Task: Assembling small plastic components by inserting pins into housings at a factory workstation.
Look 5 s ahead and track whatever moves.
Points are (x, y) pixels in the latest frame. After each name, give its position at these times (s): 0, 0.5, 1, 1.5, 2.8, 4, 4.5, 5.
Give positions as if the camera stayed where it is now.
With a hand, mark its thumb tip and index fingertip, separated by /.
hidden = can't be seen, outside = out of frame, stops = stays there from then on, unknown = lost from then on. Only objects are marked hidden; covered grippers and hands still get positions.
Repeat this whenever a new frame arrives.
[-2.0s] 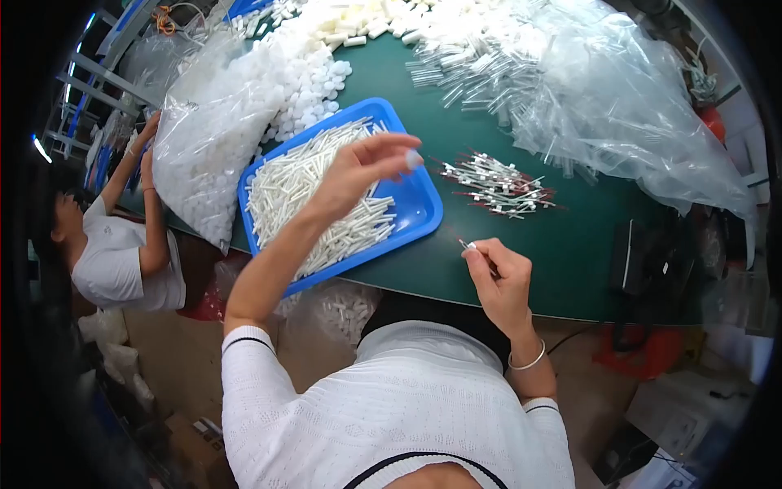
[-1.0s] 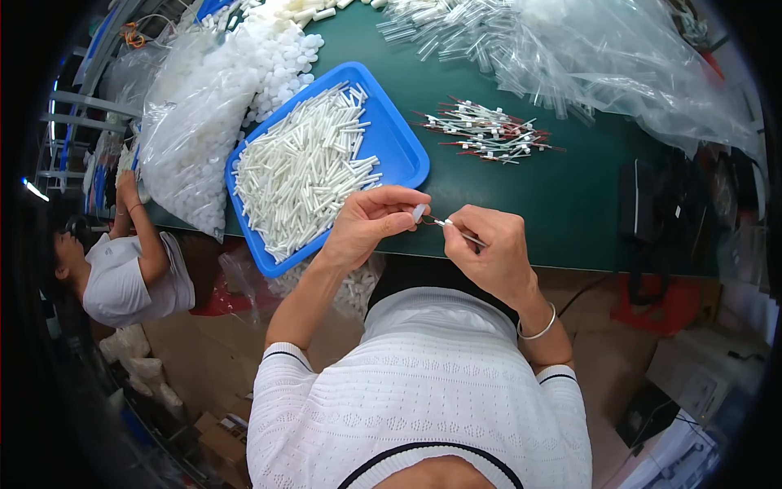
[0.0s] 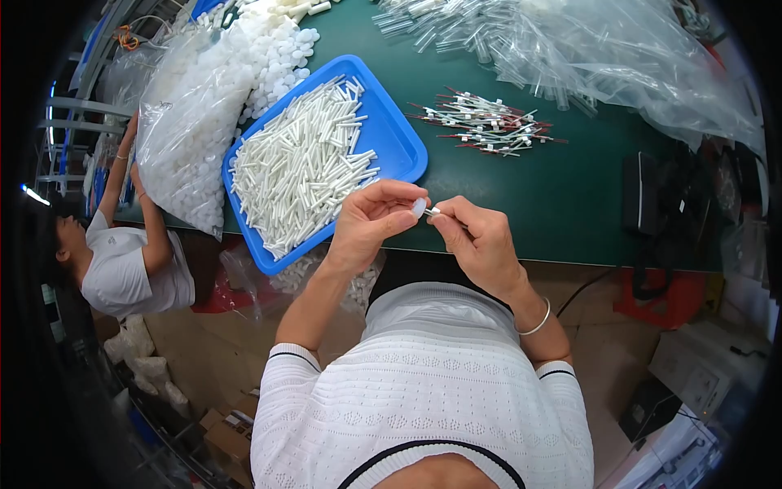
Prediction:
round translucent white cap: (419, 207) (428, 212) (456, 208) (459, 164) (510, 146) (473, 193) (465, 192) (465, 207)
pin with red wires and white collar: (435, 211) (439, 214) (443, 193) (447, 168) hidden hidden hidden hidden
thin white sleeve: hidden hidden hidden (385, 173) hidden (425, 202) hidden hidden
thick white cylinder: hidden hidden hidden hidden hidden (449, 196) (441, 192) (479, 181)
left hand: (410, 217)/(418, 194) (425, 229)/(427, 204) (365, 154)/(363, 149) (395, 174)/(399, 161) (344, 20)/(349, 13) (417, 204)/(427, 190) (427, 207)/(430, 184) (418, 50)/(404, 41)
right hand: (433, 223)/(436, 219) (430, 218)/(429, 215) (463, 208)/(445, 190) (466, 169)/(456, 148) (506, 156)/(508, 136) (484, 192)/(464, 181) (455, 201)/(462, 179) (492, 189)/(496, 176)

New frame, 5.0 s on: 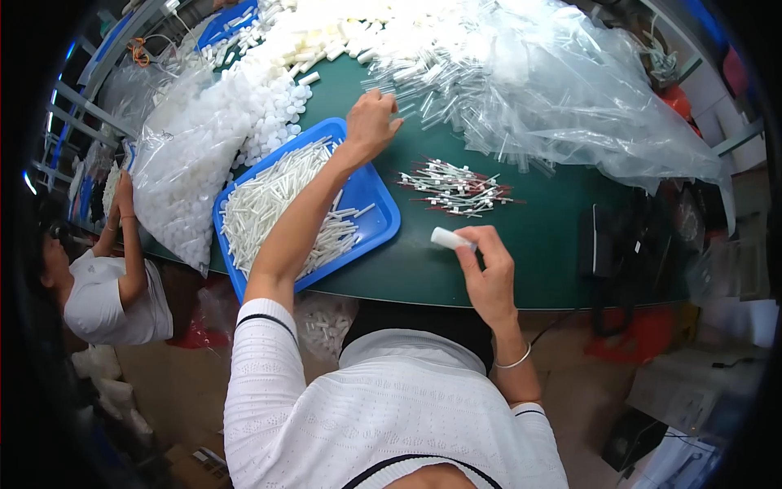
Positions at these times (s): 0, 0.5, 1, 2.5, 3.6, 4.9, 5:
round translucent white cap: (434, 261) (433, 273) (433, 286) (427, 291) hidden hidden hidden
thick white cylinder: (447, 238) (438, 259) (423, 286) (415, 305) hidden hidden hidden
clear plastic tube: hidden (414, 255) (418, 286) (413, 307) hidden hidden hidden
pin with red wires and white collar: hidden hidden hidden hidden (495, 223) (440, 244) (437, 244)
left hand: (401, 117)/(390, 107) (417, 265)/(429, 248) (422, 289)/(426, 293) (410, 285)/(425, 318) (300, 103)/(303, 103) (341, 62)/(340, 62) (340, 66)/(340, 65)
right hand: (458, 245)/(462, 234) (454, 266)/(447, 252) (434, 295)/(437, 283) (429, 292)/(417, 285) (495, 227)/(487, 212) (441, 247)/(438, 248) (439, 246)/(437, 248)

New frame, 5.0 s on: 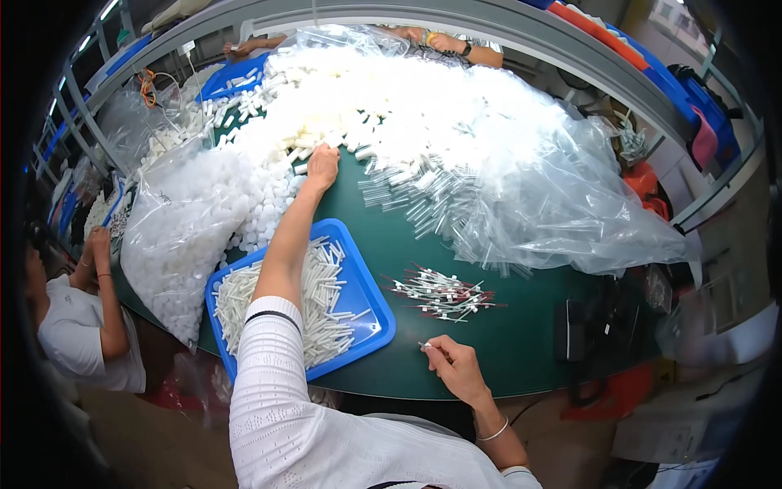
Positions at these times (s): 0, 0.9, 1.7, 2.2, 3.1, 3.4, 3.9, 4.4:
round translucent white cap: hidden (405, 340) (405, 356) (409, 371) (449, 343) stops
pin with red wires and white collar: (425, 346) (425, 335) (429, 373) (418, 372) (434, 352) (440, 344) stops
thin white sleeve: hidden hidden hidden hidden (374, 327) (409, 356) (419, 360) (422, 358)
left hand: (333, 156)/(334, 155) (394, 342)/(402, 330) (395, 354)/(407, 341) (403, 375)/(408, 361) (378, 331)/(377, 323) (405, 360)/(410, 351) (413, 366)/(417, 358) (417, 364)/(420, 355)
right hand: (428, 348)/(425, 349) (425, 342)/(413, 342) (430, 375)/(437, 379) (418, 377)/(421, 373) (451, 347)/(441, 334) (465, 339)/(440, 323) (468, 342)/(447, 327) (465, 343)/(445, 329)

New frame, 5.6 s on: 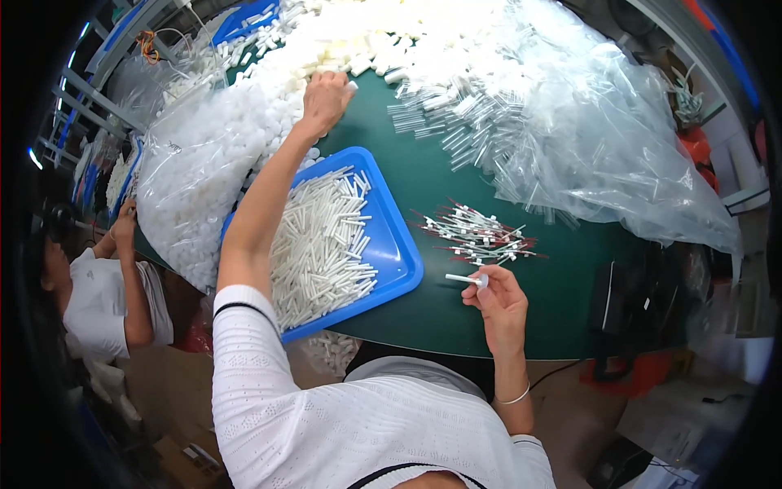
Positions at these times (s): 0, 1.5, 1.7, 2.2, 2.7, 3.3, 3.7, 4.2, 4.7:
round translucent white cap: (483, 281) hidden hidden hidden hidden (442, 342) (442, 341) (439, 348) (437, 328)
thick white cylinder: (351, 86) (450, 292) (463, 291) (487, 288) (442, 328) (435, 342) (429, 340) (435, 353) (429, 345)
clear plastic tube: hidden hidden hidden hidden (424, 322) (433, 342) (426, 340) (434, 354) (429, 347)
left hand: (350, 96)/(344, 89) (410, 123)/(405, 121) (413, 130)/(408, 124) (427, 205)/(430, 191) (434, 336)/(442, 317) (434, 341)/(425, 343) (433, 351)/(430, 334) (436, 350)/(428, 369) (419, 318)/(432, 358)
right hand: (481, 288)/(482, 268) (454, 301)/(460, 287) (463, 300)/(471, 285) (486, 298)/(493, 282) (454, 337)/(456, 323) (445, 344)/(439, 336) (445, 347)/(442, 333) (443, 355)/(437, 340) (428, 366)/(445, 329)

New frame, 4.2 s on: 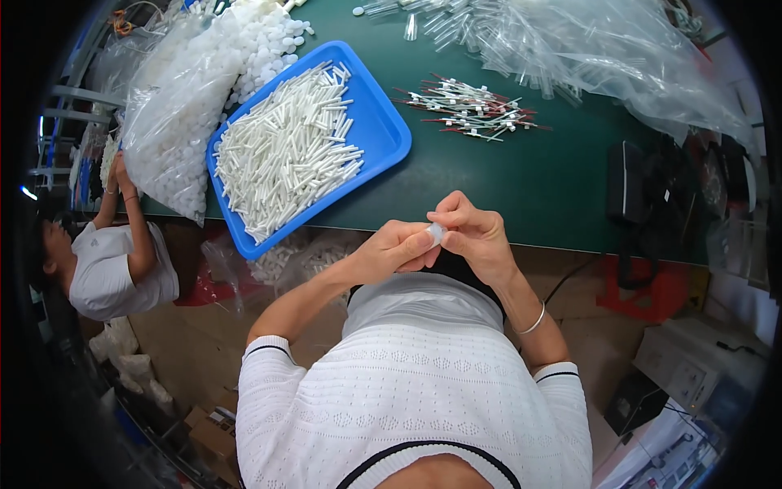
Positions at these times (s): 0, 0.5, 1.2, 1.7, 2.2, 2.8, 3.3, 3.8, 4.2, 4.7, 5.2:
round translucent white cap: (436, 231) (432, 208) hidden hidden hidden hidden hidden hidden hidden hidden hidden
round translucent white cap: hidden hidden hidden hidden hidden (410, 184) (417, 195) (423, 206) (437, 206) (457, 147) (426, 174)
pin with red wires and white collar: hidden hidden hidden hidden (485, 141) (442, 199) (439, 204) (432, 208) (432, 221) (444, 151) (417, 176)
thin white sleeve: hidden hidden hidden hidden hidden hidden hidden hidden hidden (399, 160) (408, 176)
left hand: (432, 233)/(427, 261) (411, 201)/(429, 244) (322, 287)/(319, 277) (304, 35)/(310, 32) (310, 40)/(311, 34) (394, 184)/(410, 169) (406, 199)/(415, 179) (417, 215)/(420, 196) (356, 149)/(355, 140) (392, 166)/(390, 157) (396, 181)/(400, 171)
right hand: (441, 238)/(431, 220) (427, 258)/(439, 203) (478, 141)/(483, 131) (475, 146)/(477, 141) (489, 145)/(490, 136) (445, 205)/(449, 203) (442, 208)/(448, 211) (426, 212)/(424, 206) (436, 211)/(430, 201) (461, 154)/(452, 133) (425, 179)/(428, 167)

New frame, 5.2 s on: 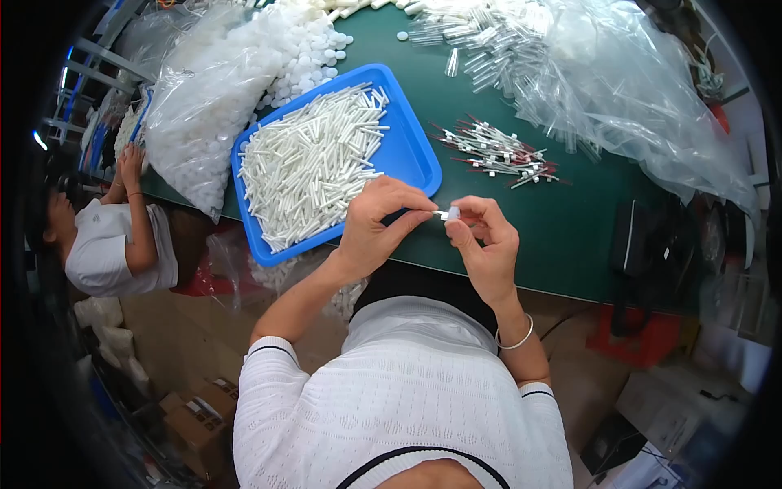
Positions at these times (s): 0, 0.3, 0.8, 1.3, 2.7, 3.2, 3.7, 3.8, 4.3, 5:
round translucent white cap: (453, 214) (457, 218) (507, 184) (500, 175) (465, 224) hidden hidden hidden (457, 255) hidden
thin white sleeve: (436, 213) (446, 218) (484, 177) (474, 176) hidden hidden hidden hidden hidden hidden
thick white cylinder: hidden hidden hidden (440, 128) (445, 219) (469, 217) (465, 226) (460, 235) (447, 254) (439, 265)
clear plastic tube: (452, 62) (452, 62) (452, 62) (452, 62) (452, 62) (450, 123) (443, 221) (441, 232) (445, 255) (438, 266)
left hand: (424, 216)/(429, 207) (439, 222)/(443, 216) (344, 9)/(349, 6) (436, 130)/(436, 129) (433, 230)/(438, 211) (451, 65)/(434, 61) (445, 229)/(459, 213) (443, 245)/(453, 225) (444, 252)/(444, 259) (444, 275)/(441, 259)
right hand: (452, 219)/(455, 207) (455, 216)/(453, 214) (503, 186)/(504, 177) (500, 176)/(492, 164) (455, 230)/(463, 214) (474, 226)/(479, 207) (475, 237)/(477, 215) (470, 247)/(471, 226) (463, 258)/(461, 248) (453, 271)/(449, 255)

